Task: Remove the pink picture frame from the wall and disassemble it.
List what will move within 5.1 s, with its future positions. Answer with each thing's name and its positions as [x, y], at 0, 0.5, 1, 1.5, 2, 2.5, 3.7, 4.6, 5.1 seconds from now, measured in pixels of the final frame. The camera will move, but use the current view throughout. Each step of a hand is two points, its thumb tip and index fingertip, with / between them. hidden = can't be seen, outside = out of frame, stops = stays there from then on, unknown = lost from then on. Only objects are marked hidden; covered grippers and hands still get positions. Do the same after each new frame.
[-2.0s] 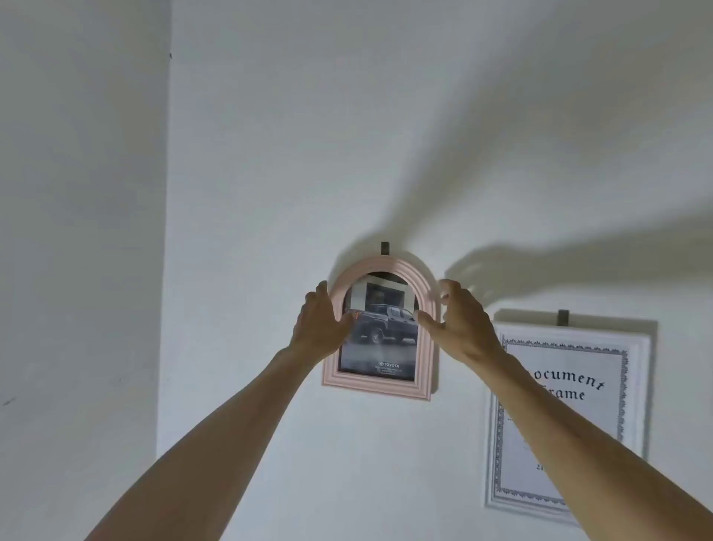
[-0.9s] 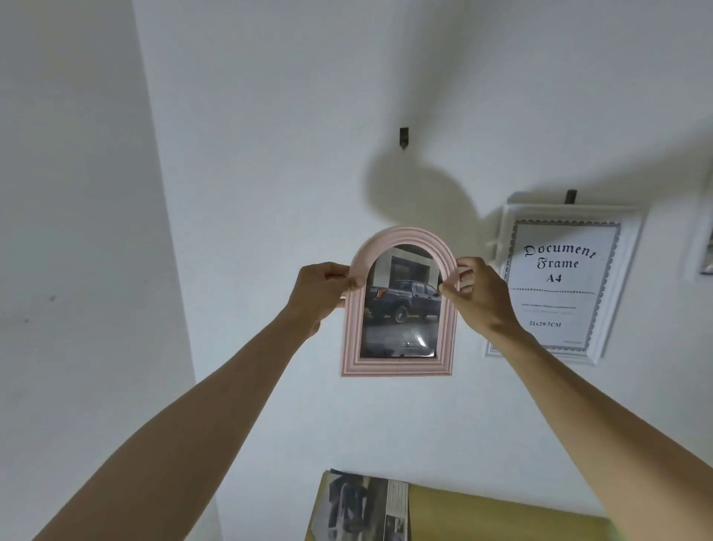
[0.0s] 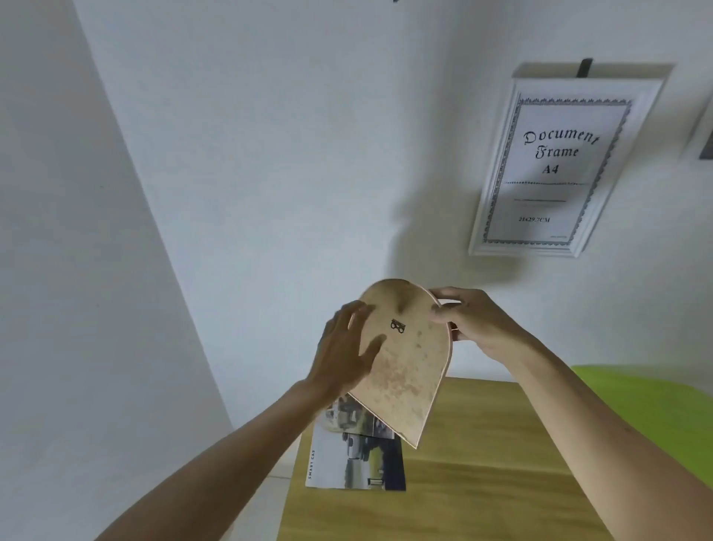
pink arched picture frame: [396, 359] [406, 369] [402, 371] [346, 402] [342, 393] [365, 412] [419, 436] [444, 441] [446, 450]
brown arched backing board: [398, 359] [408, 369] [404, 371] [404, 391] [396, 366] [418, 388] [527, 455] [541, 453] [541, 453]
arched dark pickup picture with cream back: hidden hidden hidden hidden hidden [360, 395] [418, 431] [443, 437] [446, 445]
left hand: [383, 335]/[374, 307] [368, 338]/[371, 310] [369, 346]/[367, 320] [363, 364]/[359, 340] [352, 348]/[342, 339] [365, 396]/[356, 362] [391, 432]/[380, 402] [412, 442]/[400, 414] [404, 449]/[414, 442]
right hand: [434, 317]/[419, 298] [447, 314]/[441, 288] [426, 325]/[417, 301] [417, 329]/[419, 317] [436, 348]/[433, 352] [454, 374]/[451, 377] [571, 466]/[567, 434] [491, 439]/[485, 435] [498, 458]/[481, 447]

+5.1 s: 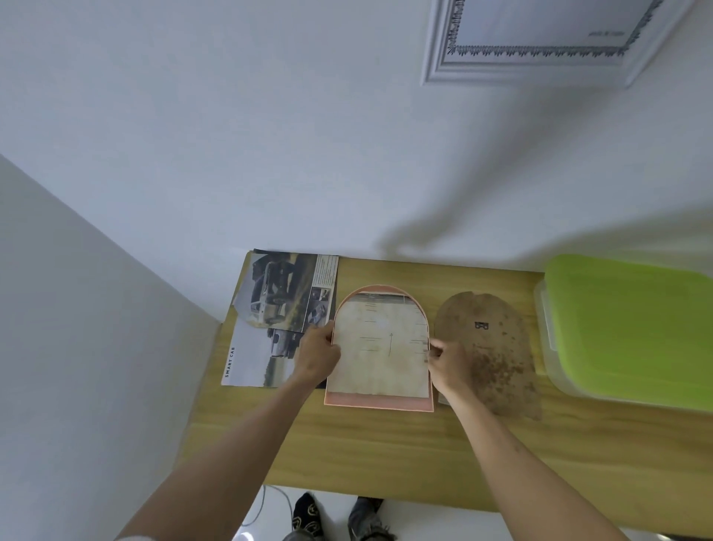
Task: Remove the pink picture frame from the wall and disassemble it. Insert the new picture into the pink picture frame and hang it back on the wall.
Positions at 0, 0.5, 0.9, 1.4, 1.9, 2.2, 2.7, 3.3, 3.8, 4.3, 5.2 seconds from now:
arched dark pickup picture with cream back: [380, 346] [381, 346] [380, 348] [382, 346] [390, 358] [427, 399] [557, 477] [592, 469] [593, 466] [604, 450] [604, 450]
left hand: [328, 353]/[342, 344] [371, 367]/[343, 333] [357, 358]/[352, 338] [366, 354]/[341, 324] [350, 366]/[343, 343] [370, 403]/[374, 389] [503, 482]/[509, 456] [578, 496]/[571, 441] [596, 505]/[591, 451] [478, 432]/[460, 395] [264, 321]/[270, 297]
right hand: [437, 360]/[421, 346] [402, 354]/[424, 338] [402, 354]/[417, 339] [406, 359]/[418, 341] [432, 372]/[435, 354] [470, 420]/[473, 395] [616, 505]/[614, 474] [642, 484]/[653, 450] [638, 484]/[642, 451] [529, 419]/[534, 396] [294, 325]/[302, 299]

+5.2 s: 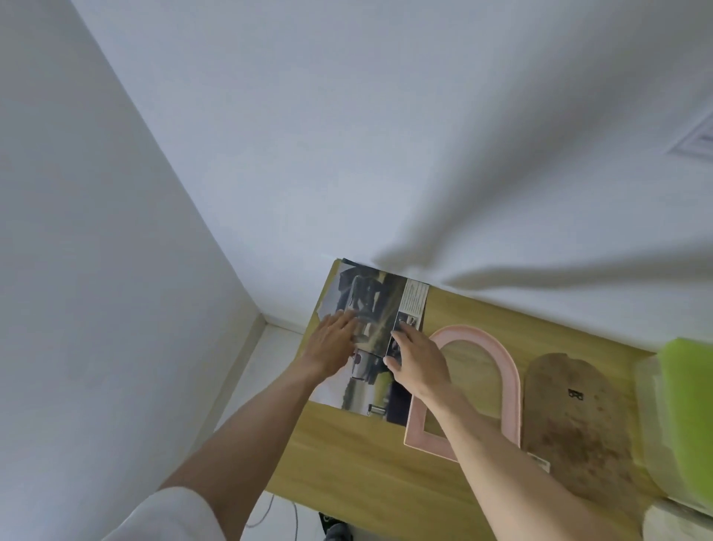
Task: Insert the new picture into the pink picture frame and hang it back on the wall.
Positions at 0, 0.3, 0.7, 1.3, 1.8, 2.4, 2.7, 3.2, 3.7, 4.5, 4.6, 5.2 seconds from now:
brown arched backing board: [577, 429] [577, 429] [577, 429] [577, 429] [577, 429] [577, 429] [577, 429] [577, 429] [578, 425] [581, 429] [578, 421] [475, 387]
arched silver truck picture with dashboard print on back: [372, 312] [372, 312] [369, 306] [420, 317] [483, 378] [474, 396] [472, 395] [481, 399] [491, 403] [491, 403] [491, 403] hidden
left hand: [351, 338]/[359, 314] [349, 339]/[352, 331] [363, 340]/[358, 335] [382, 294]/[370, 281] [443, 362]/[453, 334] [440, 378]/[431, 367] [433, 375]/[428, 369] [449, 373]/[445, 361] [577, 459]/[556, 425] [563, 420]/[535, 398] [554, 412]/[543, 386] [440, 411]/[436, 358]
right hand: [386, 352]/[394, 325] [383, 358]/[388, 336] [381, 344]/[379, 340] [473, 329]/[471, 318] [526, 398]/[528, 382] [508, 418]/[519, 391] [503, 417]/[514, 389] [526, 417]/[534, 395] [612, 470]/[635, 451] [618, 477]/[640, 466] [616, 472]/[633, 460] [517, 434]/[535, 407]

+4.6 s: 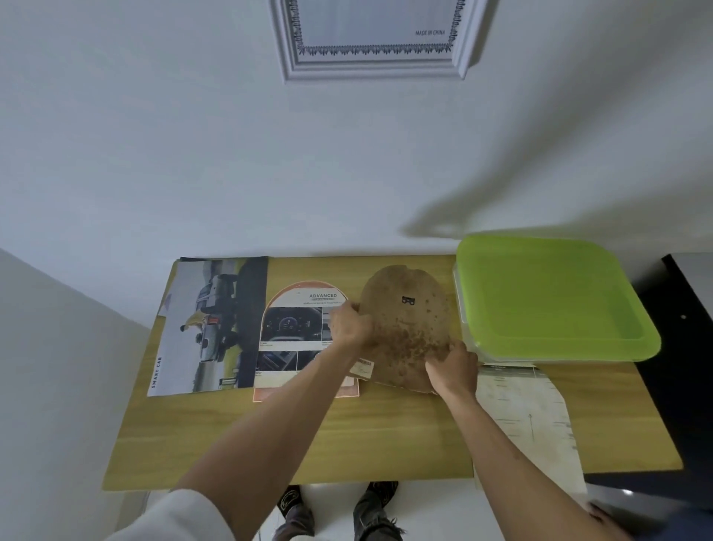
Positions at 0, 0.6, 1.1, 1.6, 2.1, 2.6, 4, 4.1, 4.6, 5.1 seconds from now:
pink arched picture frame: [306, 344] [306, 344] [306, 344] [306, 344] [306, 344] [306, 344] [300, 320] [294, 315] [333, 274] [291, 215]
brown arched backing board: [403, 329] [310, 330] [311, 348] [312, 351] [313, 353] [312, 355] [311, 318] [308, 311] hidden hidden
arched silver truck picture with dashboard print on back: [303, 337] hidden hidden hidden hidden hidden hidden hidden hidden [289, 203]
left hand: [366, 327]/[362, 310] [265, 360]/[258, 317] [259, 370]/[258, 346] [262, 381]/[267, 369] [273, 364]/[290, 304] [277, 349]/[296, 299] [261, 313]/[260, 299] [258, 308]/[258, 289] [337, 327]/[345, 303] [182, 149]/[122, 68]
right hand: [432, 358]/[450, 345] [343, 357]/[359, 329] [342, 376]/[357, 351] [349, 369]/[355, 370] [341, 374]/[322, 305] [340, 374]/[320, 303] [343, 315]/[352, 300] [337, 298]/[355, 286] [322, 266]/[330, 250] [412, 133]/[396, 51]

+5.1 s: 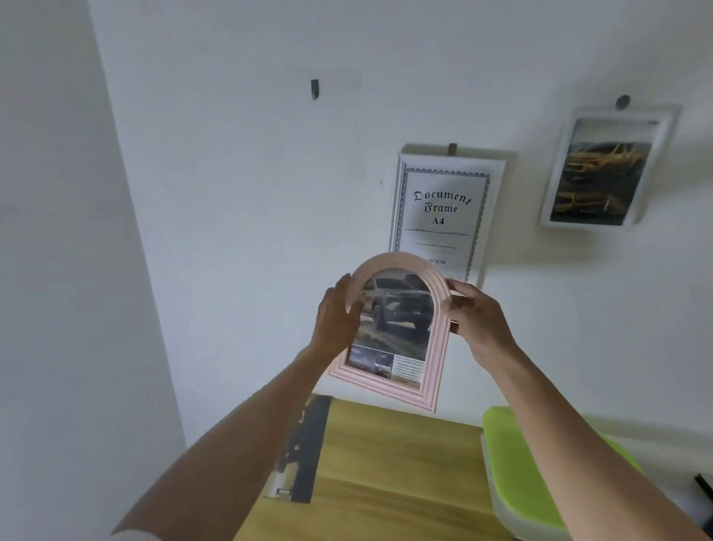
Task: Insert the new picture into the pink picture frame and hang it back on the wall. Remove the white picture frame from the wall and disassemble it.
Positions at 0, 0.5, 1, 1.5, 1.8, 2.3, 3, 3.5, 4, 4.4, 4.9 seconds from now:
pink arched picture frame: [391, 331] [331, 225] [308, 159] stops
arched silver truck picture with dashboard print on back: [391, 327] [334, 222] [310, 158] stops
white A4 document frame: [442, 216] [442, 216] [442, 216] [442, 216] [442, 216] [442, 216] [442, 216] [441, 225] [429, 257] [367, 339] [346, 380]
left hand: [360, 300]/[347, 275] [302, 193]/[296, 175] [275, 132]/[268, 115] [279, 139]/[275, 121] [279, 138]/[272, 118] [276, 136]/[261, 118] [392, 190]/[385, 170] [400, 204]/[398, 194] [392, 233]/[389, 230] [363, 310]/[359, 307] [368, 343]/[363, 337]
right hand: [442, 306]/[438, 283] [367, 199]/[377, 177] [343, 133]/[345, 107] [346, 148]/[346, 115] [345, 145]/[347, 116] [344, 142]/[345, 128] [473, 174]/[498, 150] [490, 206]/[498, 182] [479, 238]/[490, 217] [403, 296]/[412, 283] [378, 322]/[372, 319]

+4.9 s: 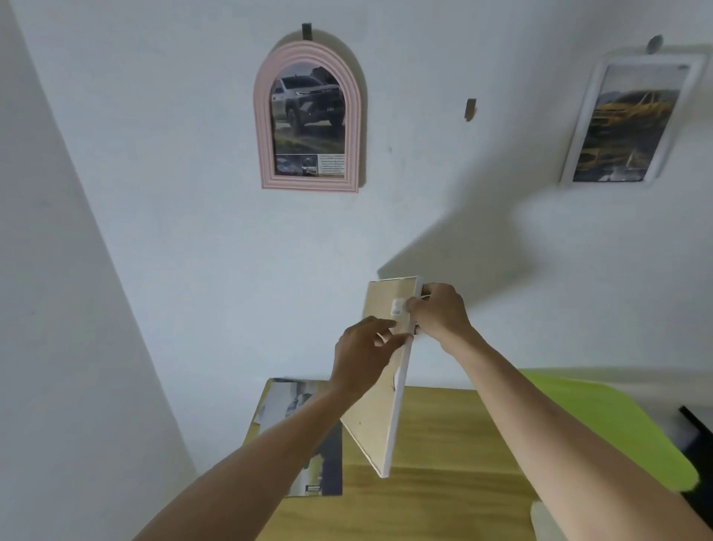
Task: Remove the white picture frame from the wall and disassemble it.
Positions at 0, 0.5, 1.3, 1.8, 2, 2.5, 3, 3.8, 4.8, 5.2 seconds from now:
white A4 document frame: [384, 374] [385, 409] [383, 483] [379, 484] [381, 481] [380, 481] [321, 532] [358, 480] stops
brown rectangular backing board: [379, 377] [386, 408] [385, 473] [381, 474] [382, 472] [379, 475] [376, 470] [439, 470] [473, 463] [469, 457]
left hand: [408, 332]/[397, 325] [350, 366]/[338, 343] [351, 432]/[350, 417] [340, 444]/[341, 448] [340, 454]/[337, 458] [334, 469]/[333, 464] [336, 462]/[333, 458] [401, 463]/[402, 462] [454, 488]/[443, 479] [437, 469]/[426, 447]
right hand: [412, 307]/[405, 304] [439, 343]/[428, 339] [424, 434]/[421, 411] [422, 447]/[417, 433] [428, 463]/[426, 466] [418, 477]/[416, 483] [412, 474]/[414, 473] [480, 476]/[483, 470] [504, 487]/[512, 475] [493, 480]/[502, 470]

